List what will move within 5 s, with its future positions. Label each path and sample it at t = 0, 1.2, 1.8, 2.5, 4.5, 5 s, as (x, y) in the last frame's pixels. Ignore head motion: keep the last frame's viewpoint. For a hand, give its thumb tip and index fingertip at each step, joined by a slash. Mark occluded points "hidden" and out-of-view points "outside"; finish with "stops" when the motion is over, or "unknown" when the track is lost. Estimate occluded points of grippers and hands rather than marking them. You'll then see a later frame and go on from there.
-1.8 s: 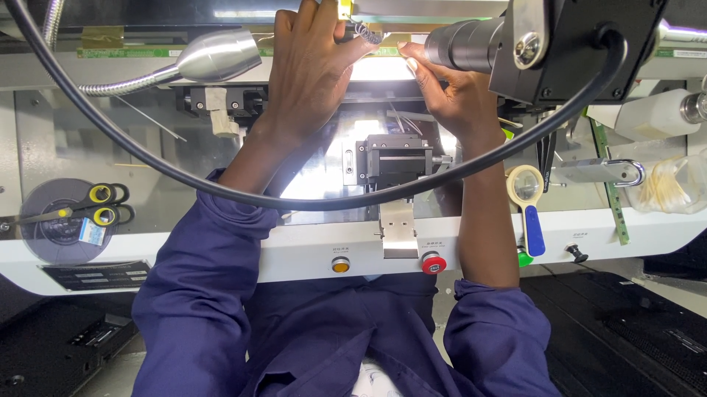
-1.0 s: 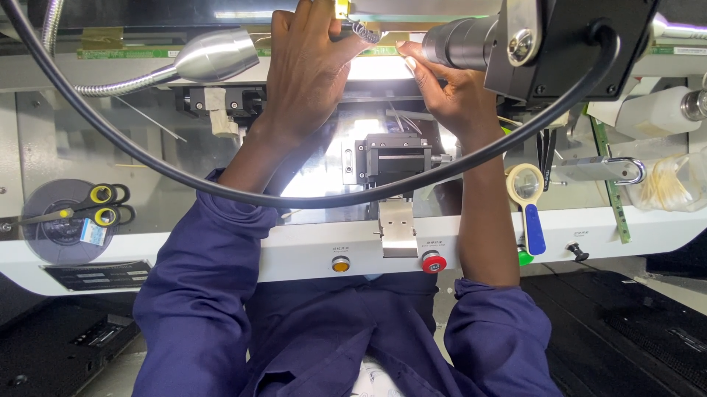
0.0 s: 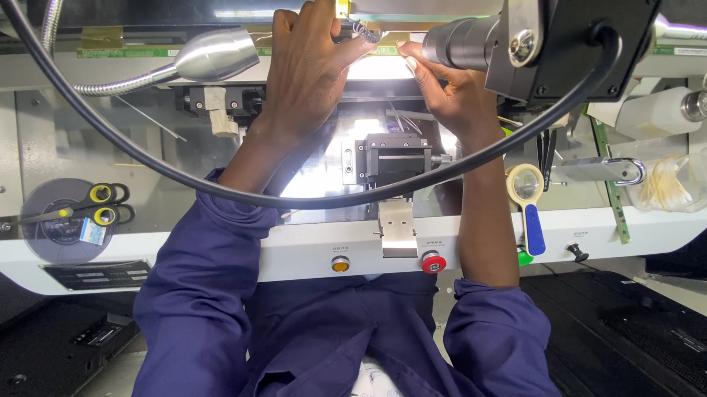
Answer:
left hand: (331, 48)/(363, 51) (325, 48)/(366, 45) (321, 42)/(357, 48) (324, 41)/(343, 52) (342, 40)/(369, 42) (333, 51)/(372, 40)
right hand: (419, 70)/(404, 50) (419, 71)/(404, 49) (419, 71)/(405, 49) (419, 69)/(404, 48) (415, 74)/(424, 73) (422, 68)/(434, 83)

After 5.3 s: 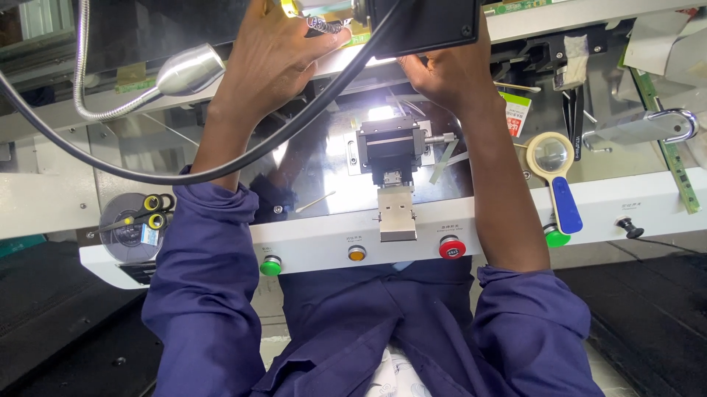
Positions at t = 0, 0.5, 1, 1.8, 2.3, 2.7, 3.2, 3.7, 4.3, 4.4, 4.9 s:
left hand: (316, 52)/(342, 33) (339, 44)/(349, 33) (311, 35)/(341, 33) (309, 37)/(319, 51) (320, 36)/(310, 55) (321, 37)/(310, 57) (327, 39)/(329, 47) (331, 38)/(340, 38) (334, 38)/(348, 36) (327, 36)/(347, 35) (331, 41)/(337, 43)
right hand: (405, 45)/(429, 66) (401, 43)/(416, 50) (399, 43)/(412, 51) (403, 43)/(414, 57) stops

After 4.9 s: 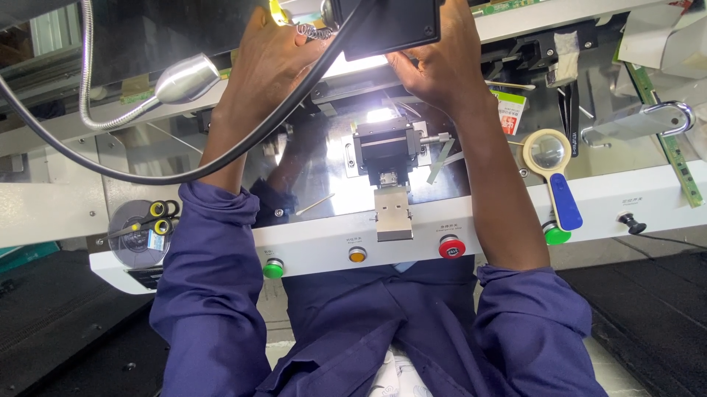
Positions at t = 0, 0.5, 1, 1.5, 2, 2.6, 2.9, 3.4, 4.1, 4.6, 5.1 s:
long green circuit board strip: hidden hidden hidden hidden hidden hidden hidden hidden (329, 50) (356, 42) (356, 42)
left hand: (322, 47)/(328, 48) (329, 50)/(316, 59) (331, 51)/(310, 65) (328, 50)/(310, 63) (333, 50)/(300, 68) (335, 52)/(299, 69) (334, 51)/(311, 65) (328, 48)/(331, 48) (306, 52)/(318, 42) (306, 42)/(306, 54) (311, 45)/(304, 57)
right hand: (394, 45)/(408, 57) (392, 45)/(402, 54) (394, 45)/(405, 56) (392, 46)/(401, 55) (392, 47)/(402, 53) (391, 47)/(401, 52) (391, 47)/(401, 52) (390, 46)/(399, 52) (394, 45)/(408, 56) (401, 45)/(400, 43) (394, 42)/(420, 60)

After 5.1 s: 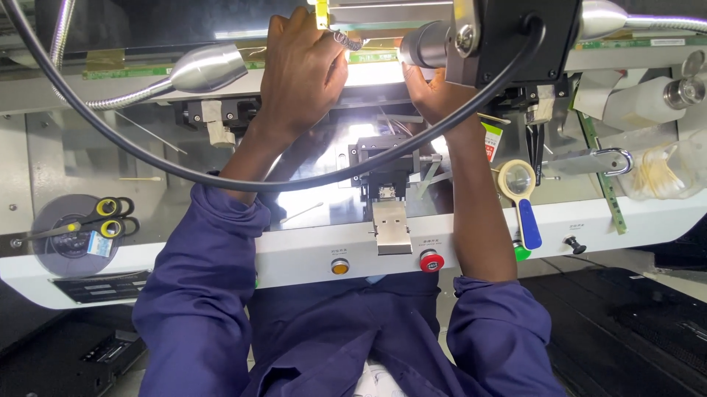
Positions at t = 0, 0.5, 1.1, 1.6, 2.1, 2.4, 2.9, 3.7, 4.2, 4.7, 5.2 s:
left hand: (335, 51)/(327, 62) (335, 53)/(323, 65) (358, 46)/(339, 54) (350, 51)/(349, 39) (348, 49)/(351, 42) (348, 50)/(350, 42) (348, 52)/(352, 43) (350, 51)/(340, 52) (329, 43)/(331, 43) stops
right hand: (406, 63)/(429, 83) (397, 47)/(392, 44) (397, 43)/(398, 50) (402, 40)/(403, 47) (398, 41)/(400, 42) (396, 43)/(397, 42) (394, 46)/(396, 44) (393, 72)/(391, 73) (397, 80)/(395, 83) (398, 216)/(401, 222) (432, 383)/(434, 388)

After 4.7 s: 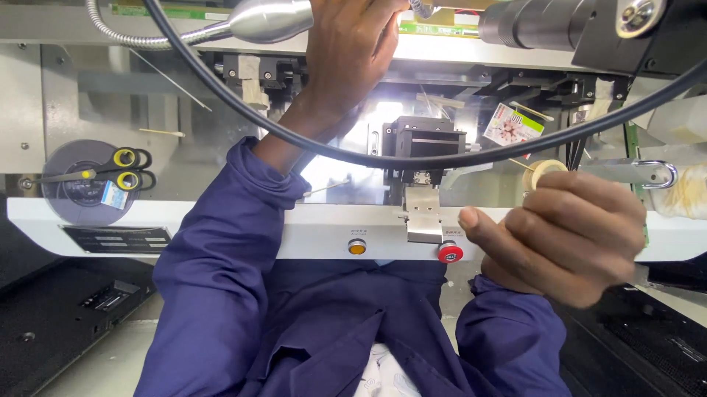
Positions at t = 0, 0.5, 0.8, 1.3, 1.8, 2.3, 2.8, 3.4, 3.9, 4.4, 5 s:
long green circuit board strip: (440, 31) (441, 34) (439, 31) (446, 29) (426, 26) (424, 26) (424, 27) (435, 26) stops
left hand: (387, 14)/(400, 8) (392, 15)/(401, 11) (391, 17)/(399, 16) (400, 19)/(402, 19) (402, 14)/(399, 21) (402, 10)/(396, 23) (391, 25)/(399, 28) (392, 21)/(422, 19) (392, 24)/(424, 21) stops
right hand: (464, 210)/(467, 216) (503, 391)/(500, 395) (512, 388)/(505, 382) (470, 122)/(452, 120) (447, 39)/(439, 23) (447, 38)/(436, 24) (448, 37)/(434, 26) (467, 34)/(458, 24) (471, 37)/(462, 26) (472, 42)/(462, 25) (468, 44)/(453, 30)

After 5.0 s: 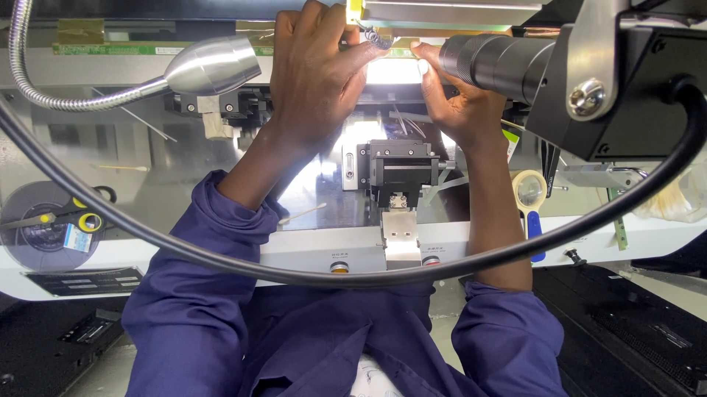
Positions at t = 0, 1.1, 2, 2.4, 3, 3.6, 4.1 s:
left hand: (352, 55)/(379, 51) (350, 45)/(378, 50) (346, 59)/(355, 59) (342, 59)/(362, 54) (343, 59)/(360, 57) (344, 62)/(395, 42) (350, 59)/(394, 42)

